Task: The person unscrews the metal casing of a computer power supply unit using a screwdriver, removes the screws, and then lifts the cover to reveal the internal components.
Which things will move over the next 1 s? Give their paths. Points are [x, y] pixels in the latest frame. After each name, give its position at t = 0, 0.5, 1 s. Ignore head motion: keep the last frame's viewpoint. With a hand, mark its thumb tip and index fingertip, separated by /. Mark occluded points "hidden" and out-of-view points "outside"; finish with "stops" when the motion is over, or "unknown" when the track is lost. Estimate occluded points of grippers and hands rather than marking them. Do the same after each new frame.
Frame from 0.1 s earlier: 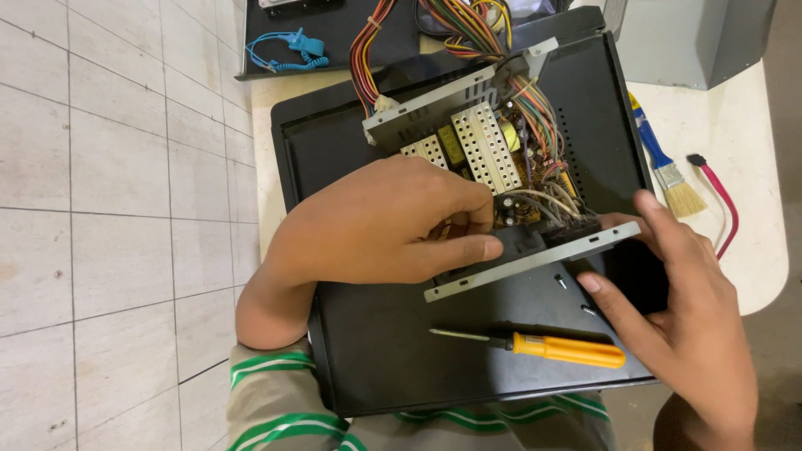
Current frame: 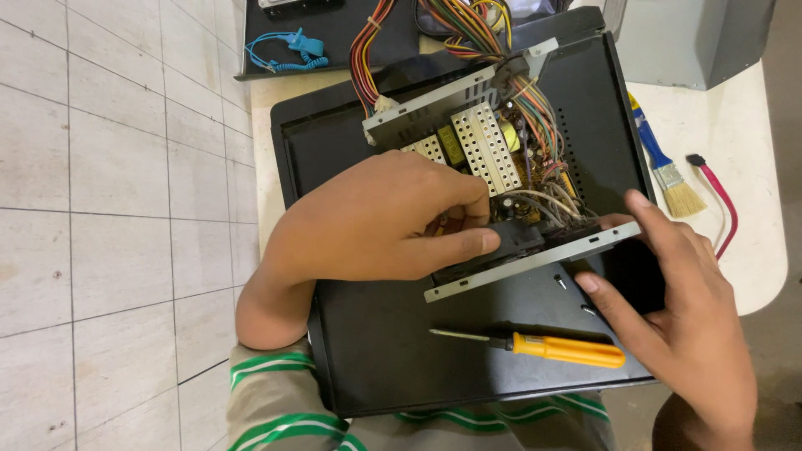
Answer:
black cooling fan: [497, 246] [478, 238] [452, 238]
left hand: [494, 240]/[447, 243] [487, 214]/[440, 231] [475, 211]/[436, 229]
right hand: [588, 281]/[631, 195] [588, 281]/[621, 195] [585, 282]/[610, 205]

